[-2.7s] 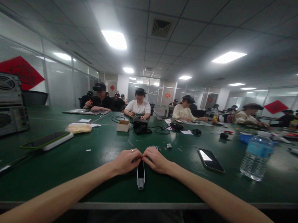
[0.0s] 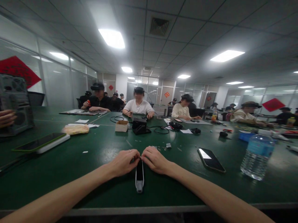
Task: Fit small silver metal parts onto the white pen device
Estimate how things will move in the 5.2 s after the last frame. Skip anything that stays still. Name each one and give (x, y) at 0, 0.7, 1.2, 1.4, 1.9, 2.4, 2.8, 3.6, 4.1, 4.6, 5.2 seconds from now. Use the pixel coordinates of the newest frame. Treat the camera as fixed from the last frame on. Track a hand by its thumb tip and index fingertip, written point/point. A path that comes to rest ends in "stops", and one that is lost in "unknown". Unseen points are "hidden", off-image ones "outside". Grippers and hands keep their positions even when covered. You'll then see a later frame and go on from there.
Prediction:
left hand: (137, 159)/(138, 159) (132, 159)/(132, 159) (131, 159)/(131, 159) (132, 159)/(131, 159) (130, 160)/(131, 159) (131, 160)/(131, 159) (130, 159)/(131, 159) (130, 159)/(132, 159) (130, 159)/(132, 161) stops

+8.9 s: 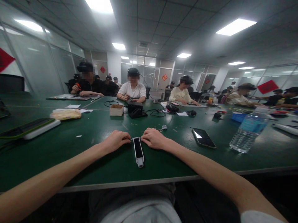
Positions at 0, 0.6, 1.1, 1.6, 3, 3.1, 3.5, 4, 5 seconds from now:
thin silver metal pin: (132, 139) hidden hidden hidden hidden hidden hidden (141, 139) (141, 139)
right hand: (142, 140)/(142, 141) (142, 140)/(142, 141) (141, 140)/(142, 142) (141, 141)/(141, 142) (141, 141)/(141, 142) (141, 141)/(141, 142) (141, 141)/(141, 142) (155, 127)/(155, 127) (156, 131)/(156, 132)

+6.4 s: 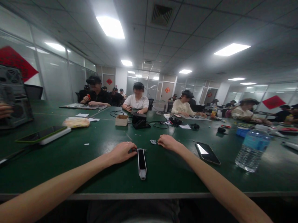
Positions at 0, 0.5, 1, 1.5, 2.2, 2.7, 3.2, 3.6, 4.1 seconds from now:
left hand: (137, 154)/(137, 152) (137, 155)/(137, 152) (137, 155)/(137, 152) (137, 155)/(137, 152) (137, 155)/(137, 152) (137, 156)/(137, 152) (136, 156)/(137, 152) (137, 156)/(138, 148) (140, 151)/(139, 144)
right hand: (160, 145)/(160, 146) (160, 144)/(160, 145) (160, 143)/(159, 144) (161, 144)/(159, 144) (162, 143)/(159, 143) (162, 143)/(159, 144) (161, 142)/(158, 142) (152, 143)/(150, 141) (143, 147)/(142, 145)

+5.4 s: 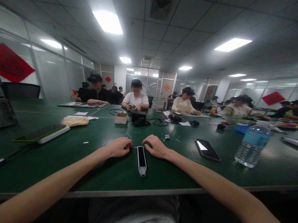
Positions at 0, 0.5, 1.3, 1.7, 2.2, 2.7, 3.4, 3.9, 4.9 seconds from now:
left hand: (128, 148)/(131, 148) (129, 150)/(131, 150) (127, 153)/(128, 152) (129, 150)/(130, 150) (131, 147)/(132, 148) (132, 146)/(134, 147) (132, 146)/(134, 147) (132, 147)/(134, 148) (133, 148)/(136, 146)

